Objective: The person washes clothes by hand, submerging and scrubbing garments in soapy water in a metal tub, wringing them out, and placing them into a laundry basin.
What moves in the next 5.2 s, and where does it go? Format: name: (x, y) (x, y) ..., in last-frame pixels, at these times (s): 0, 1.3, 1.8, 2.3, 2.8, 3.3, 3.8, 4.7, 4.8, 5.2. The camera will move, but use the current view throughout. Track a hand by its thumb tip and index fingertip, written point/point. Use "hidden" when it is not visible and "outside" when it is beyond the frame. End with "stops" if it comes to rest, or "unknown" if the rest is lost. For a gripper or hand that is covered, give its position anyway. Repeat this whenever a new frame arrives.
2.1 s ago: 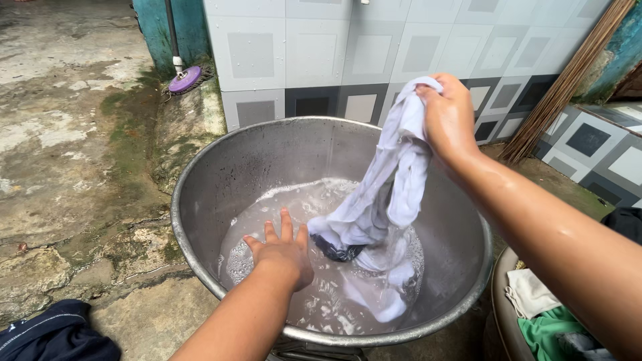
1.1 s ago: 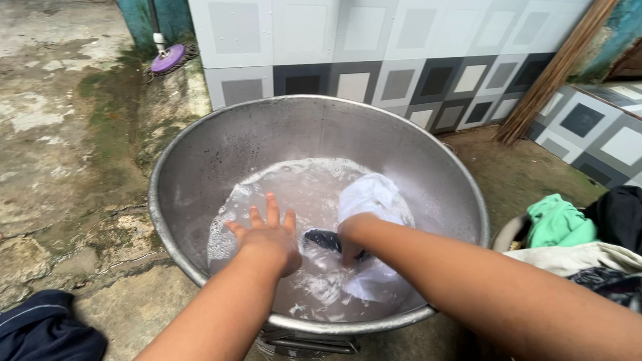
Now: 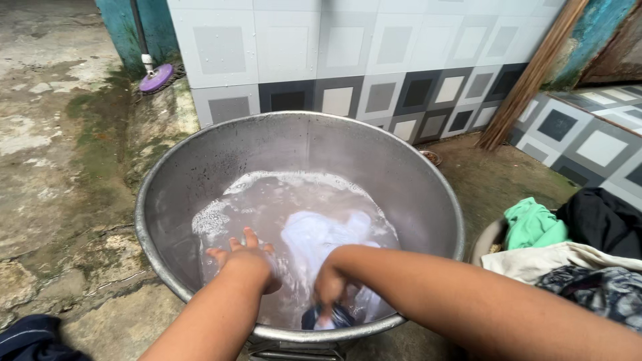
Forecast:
white shirt with dark patterned trim: (321, 246) (321, 245) (326, 205) (349, 232) (339, 142) (287, 249) (273, 244) (316, 231) (317, 248) (403, 166)
left hand: (264, 278)/(267, 243) (270, 278)/(271, 241) (303, 207)/(286, 197) (270, 188)/(264, 193) (230, 81)/(226, 56) (319, 276)/(324, 273) (292, 266)/(286, 267) (336, 107)/(348, 97) (353, 79)/(363, 72) (371, 214)/(301, 134)
right hand: (328, 329)/(317, 314) (354, 306)/(346, 301) (360, 104)/(355, 104) (473, 115)/(468, 103) (469, 7)/(455, 32) (381, 211)/(366, 194) (374, 231)/(366, 233) (300, 253)/(323, 182) (312, 207)/(316, 181) (466, 69)/(452, 56)

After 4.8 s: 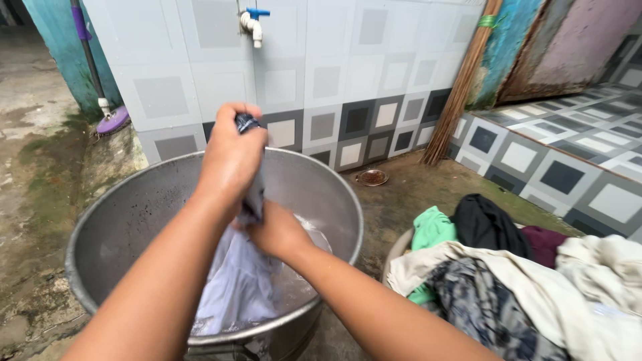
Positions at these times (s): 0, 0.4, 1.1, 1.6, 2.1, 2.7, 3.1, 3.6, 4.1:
white shirt with dark patterned trim: (239, 266) (283, 193) (360, 192) (354, 294) outside outside outside outside outside
left hand: (246, 127)/(259, 120) (261, 232)/(217, 172) (312, 135)/(321, 84) (313, 197)/(332, 187) (298, 277)/(324, 339) (277, 278)/(313, 269) (333, 304)/(339, 260) (346, 305)/(309, 282) (308, 272)/(304, 258)
right hand: (237, 231)/(246, 208) (311, 120)/(307, 109) (492, 202)/(471, 233) (349, 332)/(314, 325) (408, 286)/(382, 312) outside outside outside outside/(322, 351)

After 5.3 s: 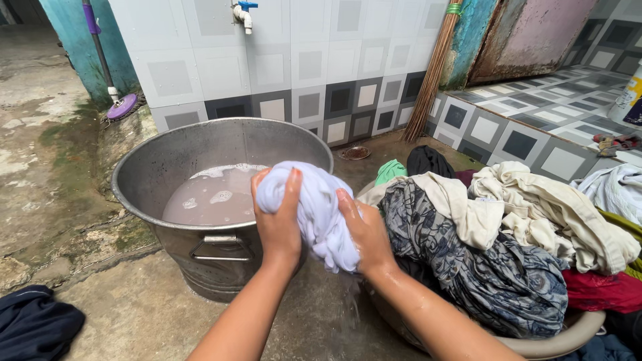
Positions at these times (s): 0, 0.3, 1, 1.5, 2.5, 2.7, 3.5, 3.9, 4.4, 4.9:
white shirt with dark patterned trim: (316, 213) (304, 222) (332, 185) (341, 202) (356, 232) (353, 226) (385, 157) (517, 120) (505, 164) (497, 165)
left hand: (297, 175)/(283, 170) (279, 179)/(302, 181) (282, 144)/(328, 158) (287, 124)/(305, 128) (358, 178)/(348, 181) (344, 174)/(332, 176) (363, 114)/(355, 121) (441, 131)/(423, 109) (492, 199)/(471, 169) (478, 190)/(457, 170)
right hand: (338, 192)/(330, 214) (316, 221)/(337, 224) (338, 185)/(349, 179) (369, 172)/(344, 210) (341, 260)/(330, 235) (339, 255)/(329, 229) (398, 185)/(401, 157) (538, 159)/(557, 99) (505, 206)/(518, 147) (499, 206)/(504, 146)

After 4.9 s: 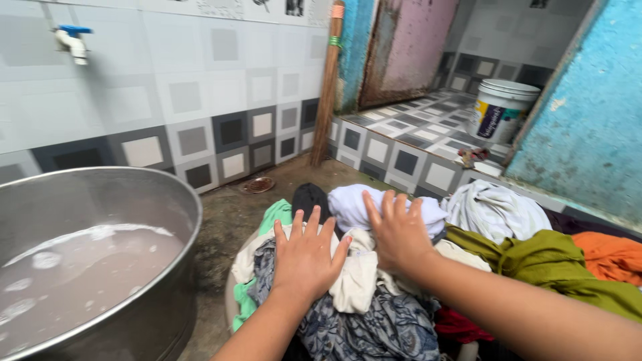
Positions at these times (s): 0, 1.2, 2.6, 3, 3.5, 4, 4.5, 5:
left hand: (348, 242)/(329, 219) outside outside outside outside outside outside outside
right hand: (376, 249)/(368, 188) outside outside outside outside outside outside outside

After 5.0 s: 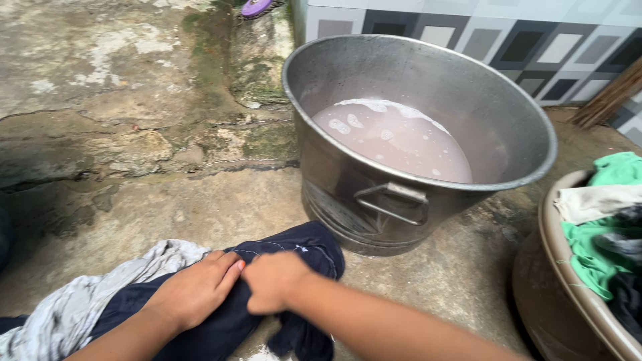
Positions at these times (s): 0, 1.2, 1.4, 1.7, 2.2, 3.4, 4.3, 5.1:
navy embroidered garment: (231, 296) (311, 229) (311, 229) (311, 229) (311, 229) (311, 229) hidden hidden
plain dark navy garment: (299, 336) (512, 119) (556, 105) (539, 134) (473, 173) (472, 122) (400, 177) (389, 166)
left hand: (236, 272)/(233, 265) outside outside (491, 81)/(478, 102) (396, 21)/(404, 42) (455, 42)/(409, 36) (391, 189)/(388, 164) (392, 177)/(389, 155)
right hand: (260, 302)/(264, 291) outside outside outside (473, 141)/(488, 104) (563, 26)/(567, 43) (418, 214)/(402, 187) (392, 218)/(395, 213)

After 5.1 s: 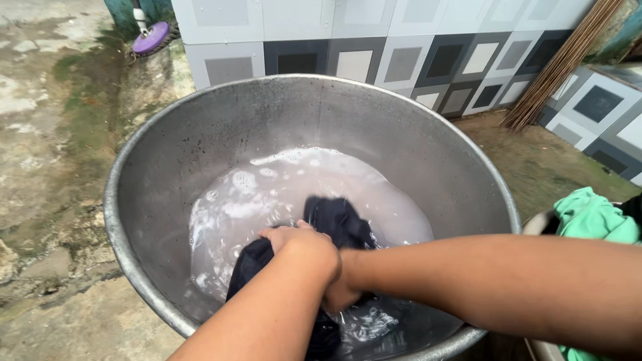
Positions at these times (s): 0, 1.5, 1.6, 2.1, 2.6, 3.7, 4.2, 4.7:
plain dark navy garment: (321, 246) (350, 223) (360, 231) (337, 244) (351, 220) (337, 243) (331, 232) (332, 251)
left hand: (321, 279)/(317, 237) (313, 251)/(304, 196) (308, 270)/(295, 233) (307, 278)/(285, 271) (299, 282)/(280, 268) (289, 271)/(266, 268) (302, 272)/(279, 271) (305, 272)/(280, 278)
right hand: (334, 313)/(339, 299) (388, 53)/(386, 82) (373, 75)/(380, 79) (354, 338)/(342, 323) (362, 87)/(353, 92) (344, 163)/(342, 143) (355, 328)/(351, 296) (319, 210)/(319, 205)

